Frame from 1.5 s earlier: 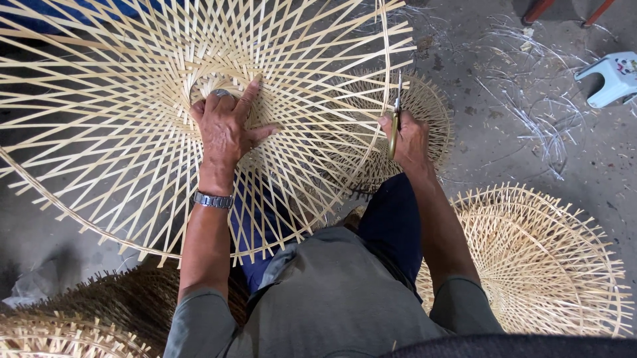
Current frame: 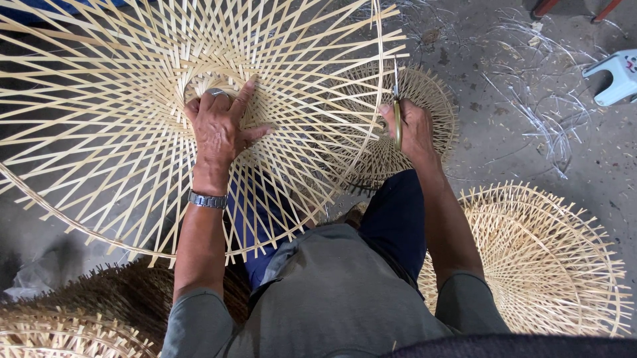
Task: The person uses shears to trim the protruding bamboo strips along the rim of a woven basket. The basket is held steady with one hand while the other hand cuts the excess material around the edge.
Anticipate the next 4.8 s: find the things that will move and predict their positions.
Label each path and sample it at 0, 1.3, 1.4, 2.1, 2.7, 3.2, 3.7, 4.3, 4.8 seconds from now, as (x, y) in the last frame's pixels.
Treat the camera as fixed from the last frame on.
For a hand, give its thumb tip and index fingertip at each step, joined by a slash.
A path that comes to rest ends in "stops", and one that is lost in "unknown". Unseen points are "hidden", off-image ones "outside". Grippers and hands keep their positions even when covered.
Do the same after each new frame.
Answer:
large open-weave bamboo basket: (211, 94) (214, 96) (213, 96) (212, 96) (208, 79) (202, 77) (199, 80) (194, 83) (191, 87)
brass-handled metal shears: (397, 104) (397, 102) (397, 105) (401, 96) (428, 94) (410, 88) (409, 90) (409, 85) (413, 95)
left hand: (272, 133)/(254, 80) (276, 138)/(258, 85) (276, 139)/(256, 87) (273, 134)/(247, 82) (286, 104)/(233, 58) (277, 104)/(234, 54) (275, 107)/(230, 55) (271, 113)/(230, 60) (261, 126)/(225, 71)
right hand: (385, 104)/(391, 120) (386, 104)/(386, 115) (386, 105)/(386, 117) (389, 96)/(393, 114) (417, 96)/(412, 109) (401, 87)/(397, 99) (396, 91)/(396, 107) (395, 83)/(399, 100) (402, 94)/(399, 104)

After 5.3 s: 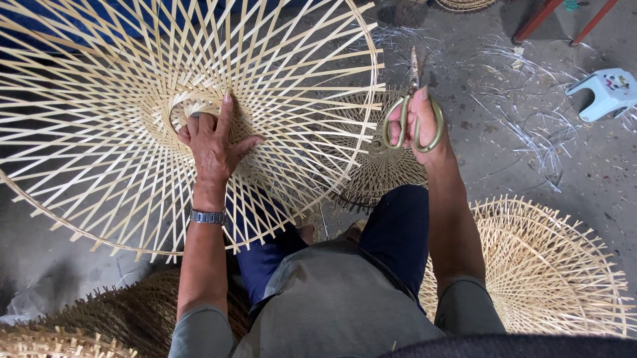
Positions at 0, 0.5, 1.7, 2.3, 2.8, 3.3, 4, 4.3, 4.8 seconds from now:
large open-weave bamboo basket: (196, 111) (192, 117) (188, 114) (185, 115) (191, 115) (182, 112) (178, 114) (182, 113) (185, 114)
brass-handled metal shears: (413, 101) (442, 88) (415, 100) (434, 96) (396, 103) (421, 110) (363, 131) (364, 127) (391, 119)
left hand: (263, 144)/(230, 96) (261, 141)/(226, 99) (257, 134)/(225, 91) (255, 134)/(223, 95) (258, 134)/(227, 97) (254, 133)/(216, 89) stops
right hand: (429, 90)/(397, 116) (466, 71)/(431, 100) (429, 86)/(404, 116) (447, 84)/(419, 106) (403, 90)/(386, 116) (420, 103)/(406, 123) (359, 126)/(352, 151) (363, 120)/(353, 145) (397, 113)/(374, 136)

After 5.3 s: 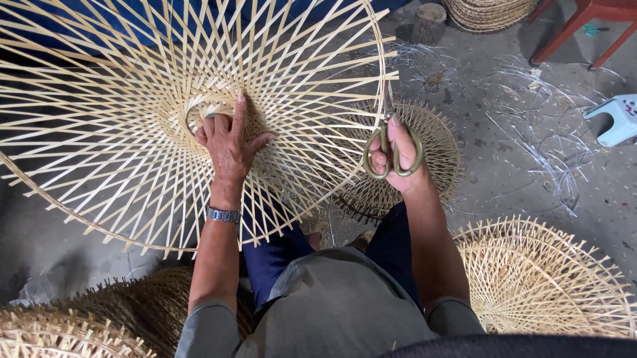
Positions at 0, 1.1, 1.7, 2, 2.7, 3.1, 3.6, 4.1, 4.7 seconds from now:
large open-weave bamboo basket: (212, 115) (254, 139) (214, 102) (208, 105) (198, 98) (196, 96) (192, 94) (182, 77) (180, 61)
brass-handled metal shears: (389, 129) (398, 180) (393, 194) (397, 168) (384, 170) (384, 172) (385, 162) (374, 168) (367, 170)
left hand: (273, 140)/(243, 98) (306, 145)/(265, 115) (281, 124)/(238, 87) (277, 127)/(233, 91) (273, 121)/(228, 82) (276, 117)/(231, 80) (271, 128)/(239, 84) (262, 121)/(230, 71) (258, 104)/(230, 45)
right hand: (400, 120)/(379, 146) (384, 175)/(380, 179) (381, 195)/(382, 204) (383, 168)/(390, 174) (382, 167)/(376, 188) (382, 165)/(375, 189) (388, 154)/(374, 181) (370, 167)/(364, 186) (361, 167)/(354, 185)

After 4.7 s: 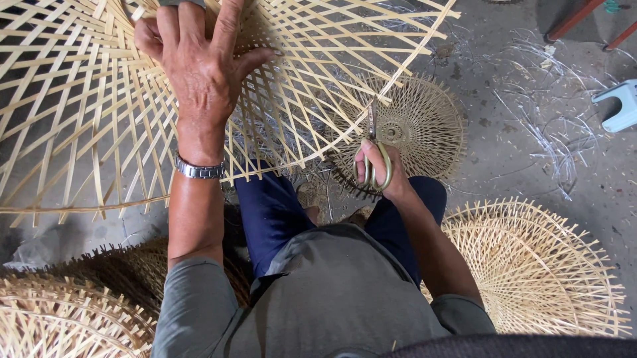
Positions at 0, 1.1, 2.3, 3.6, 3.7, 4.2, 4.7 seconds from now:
large open-weave bamboo basket: (174, 10) (171, 14) (169, 7) (215, 57) (216, 58) (219, 60) (219, 64)
brass-handled metal shears: (373, 145) (374, 144) (405, 121) (428, 93) stops
left hand: (261, 67)/outside (259, 66)/outside (247, 75)/outside (276, 110)/(251, 48) (277, 111)/(252, 49) (278, 114)/(255, 53) (276, 115)/(255, 58)
right hand: (367, 142)/(358, 160) (376, 139)/(361, 161) (386, 126)/(404, 139) (417, 92)/(417, 97) (417, 92)/(418, 96) (415, 92)/(419, 99) (414, 98)/(423, 118)

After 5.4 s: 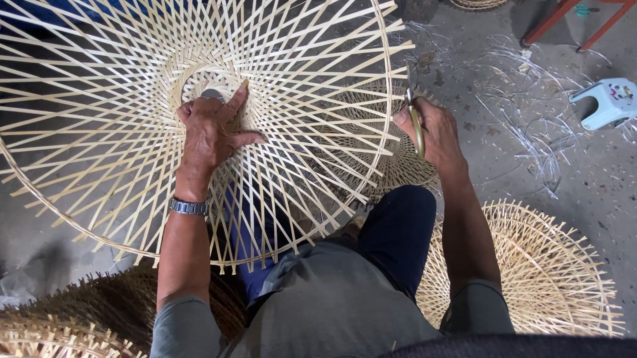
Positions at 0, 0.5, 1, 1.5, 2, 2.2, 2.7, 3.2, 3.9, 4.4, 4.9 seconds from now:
large open-weave bamboo basket: (208, 94) (211, 96) (213, 97) (216, 96) (217, 99) (220, 101) stops
brass-handled metal shears: (412, 109) (413, 110) (416, 107) (417, 105) (415, 107) (414, 109) (416, 109) (418, 105) (415, 103) (414, 102) (406, 124)
left hand: (262, 144)/(247, 93) (265, 147)/(250, 96) (264, 144)/(251, 95) (266, 149)/(254, 96) (264, 150)/(256, 99) (265, 151)/(260, 103) (267, 156)/(260, 106) (267, 157)/(260, 106) (255, 155)/(262, 109) (256, 162)/(259, 113) (269, 155)/(253, 97)
right hand: (398, 114)/(406, 119) (396, 117)/(410, 122) (401, 115)/(414, 129) (402, 109)/(413, 116) (400, 116)/(415, 124) (399, 117)/(414, 126) (402, 113)/(413, 119) (401, 110)/(418, 117) (398, 107)/(412, 120) (399, 103)/(406, 112) (385, 125)/(390, 130)

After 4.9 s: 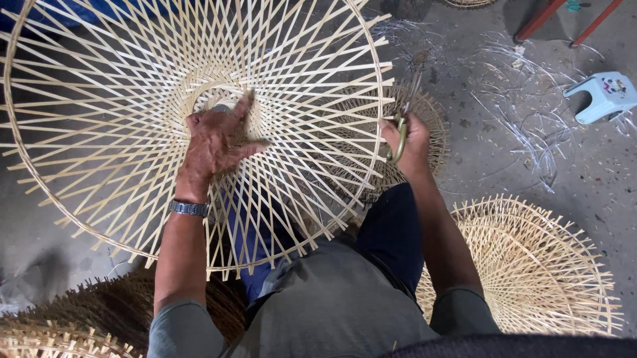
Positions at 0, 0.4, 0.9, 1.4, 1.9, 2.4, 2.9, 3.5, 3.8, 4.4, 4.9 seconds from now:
large open-weave bamboo basket: (216, 107) (215, 114) (208, 106) (207, 105) (205, 107) (203, 105) (197, 101) (193, 98) (196, 100) stops
brass-handled metal shears: (402, 121) (395, 138) (384, 126) (382, 125) (381, 127) (380, 128) (396, 130) (389, 119) (381, 124) (383, 121) (390, 115)
left hand: (266, 155)/(249, 98) (274, 120)/(232, 85) (273, 116)/(230, 79) (271, 115)/(228, 79) (266, 118)/(226, 83) (265, 118)/(223, 82) (262, 117)/(219, 75) (262, 120)/(218, 77) (264, 118)/(220, 77) (266, 119)/(223, 80) (267, 124)/(225, 83)
right hand: (381, 123)/(387, 128) (382, 138)/(380, 141) (372, 127)/(382, 138) (370, 131)/(384, 138) (365, 132)/(385, 139) (366, 134)/(385, 142) (383, 133)/(388, 139) (378, 123)/(383, 124) (367, 127)/(381, 130) (373, 126)/(377, 135) (376, 118)/(391, 122)

